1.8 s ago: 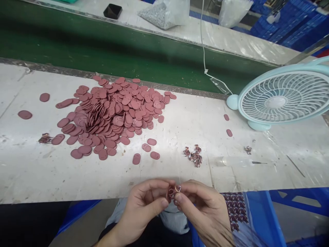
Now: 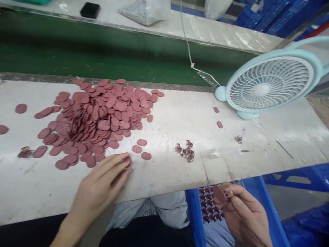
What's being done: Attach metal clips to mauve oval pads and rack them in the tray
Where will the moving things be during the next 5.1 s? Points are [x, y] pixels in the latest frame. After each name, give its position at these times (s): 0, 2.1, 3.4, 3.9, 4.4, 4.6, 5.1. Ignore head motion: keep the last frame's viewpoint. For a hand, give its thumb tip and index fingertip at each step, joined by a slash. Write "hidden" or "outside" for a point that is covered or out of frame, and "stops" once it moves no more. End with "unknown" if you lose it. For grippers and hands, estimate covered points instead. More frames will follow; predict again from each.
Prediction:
mauve oval pad: [127, 161] [158, 187] [166, 190] [165, 193] [162, 191] [157, 188] [150, 184]
translucent glue bottle: [225, 152] [225, 152] hidden hidden [232, 177] [222, 153] [225, 154]
left hand: [128, 175]/[133, 164] [157, 184]/[155, 176] [163, 193]/[169, 182] [162, 194]/[170, 185] [159, 192]/[166, 183] [153, 188]/[160, 178] [146, 183]/[153, 174]
right hand: [229, 194]/[226, 192] [250, 176]/[223, 166] unknown

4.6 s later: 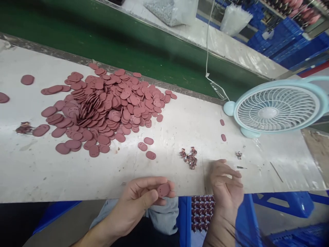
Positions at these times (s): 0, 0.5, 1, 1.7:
mauve oval pad: [163, 190] [157, 185] [157, 186] [164, 192]
small metal clip: hidden [191, 164] [188, 173] [177, 202]
translucent glue bottle: [225, 165] [231, 168] stops
left hand: [160, 189]/[166, 181] [153, 183]/[159, 175] [154, 184]/[160, 176] [161, 196]/[165, 184]
right hand: [234, 170]/[233, 159] [196, 172]/[196, 166] [189, 177]/[186, 169] [174, 207]/[175, 198]

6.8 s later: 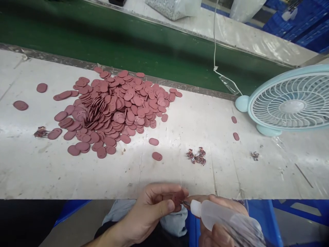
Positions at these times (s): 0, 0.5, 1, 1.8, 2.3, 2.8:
mauve oval pad: [178, 198] [178, 199] [176, 200] [167, 190] [170, 193] [176, 202]
small metal clip: hidden hidden hidden [202, 160] [205, 187] [183, 204]
translucent glue bottle: [229, 222] [230, 225] [231, 228] [240, 164] stops
left hand: [176, 203]/[178, 189] [176, 203]/[179, 189] [173, 204]/[178, 190] [162, 191]/[167, 180] [168, 197]/[171, 184] [177, 210]/[175, 206]

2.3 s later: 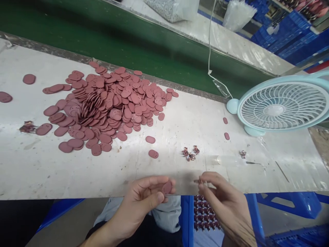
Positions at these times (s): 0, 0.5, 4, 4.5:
mauve oval pad: [167, 188] [172, 196] hidden hidden
mauve oval pad: [153, 154] [153, 154] [194, 211] [193, 201]
small metal clip: [199, 182] [179, 197] hidden hidden
translucent glue bottle: [230, 161] [230, 161] [230, 161] [248, 218]
left hand: [165, 192]/[167, 180] [173, 203]/[171, 200] [193, 208]/[184, 193] [185, 199]/[189, 189]
right hand: [200, 184]/[198, 179] [177, 203]/[175, 195] [254, 183]/[232, 169] [256, 217]/[235, 198]

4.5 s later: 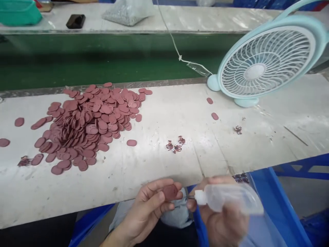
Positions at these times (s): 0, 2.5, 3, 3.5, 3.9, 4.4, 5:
mauve oval pad: [169, 193] [156, 191] [155, 193] [154, 194] [147, 190] [140, 189] [148, 191]
small metal clip: hidden [171, 148] [171, 148] [171, 148] [171, 148] [176, 155] [161, 195]
translucent glue bottle: [230, 198] hidden hidden [211, 185] [203, 149] stops
left hand: [166, 193]/[171, 181] [160, 200]/[160, 189] [159, 200]/[160, 191] [157, 201]/[159, 191] [150, 194]/[152, 186] [143, 189]/[146, 182] [154, 202]/[152, 193]

